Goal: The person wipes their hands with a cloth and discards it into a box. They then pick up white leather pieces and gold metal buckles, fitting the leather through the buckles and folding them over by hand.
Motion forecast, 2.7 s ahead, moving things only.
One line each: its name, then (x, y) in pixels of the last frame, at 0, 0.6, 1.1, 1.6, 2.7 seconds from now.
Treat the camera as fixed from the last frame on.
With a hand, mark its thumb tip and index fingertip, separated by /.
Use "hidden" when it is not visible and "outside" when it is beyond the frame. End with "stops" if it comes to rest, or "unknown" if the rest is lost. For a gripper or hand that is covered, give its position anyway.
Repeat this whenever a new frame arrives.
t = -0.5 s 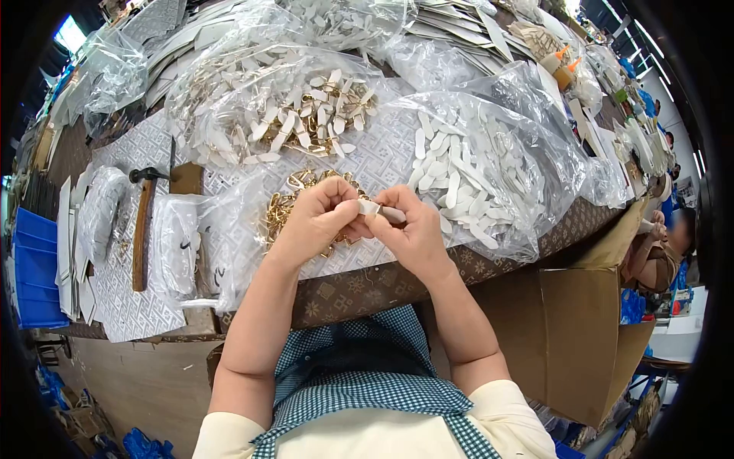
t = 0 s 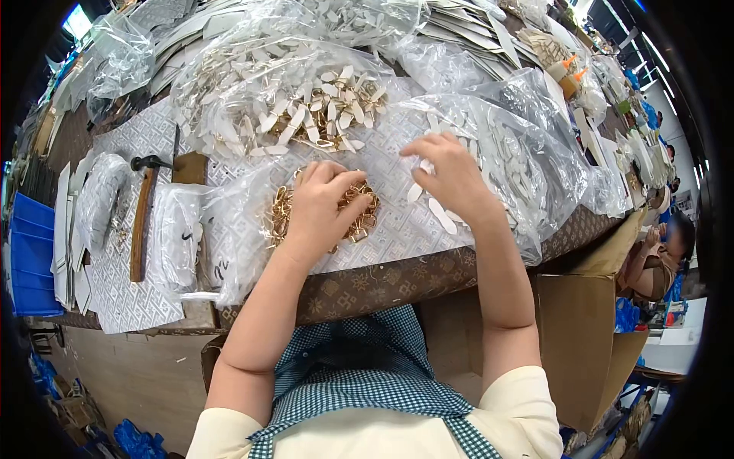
gold metal buckle: hidden (366, 186) (373, 195) (379, 200) (366, 195)
left hand: (363, 201)/(360, 179) (358, 184)/(360, 180) (363, 189)/(363, 189) (378, 197)/(376, 194) (357, 189)/(359, 195)
right hand: (420, 170)/(410, 153) (403, 200)/(399, 191) (391, 212)/(387, 192) (388, 211)/(390, 192) (378, 205)/(381, 193)

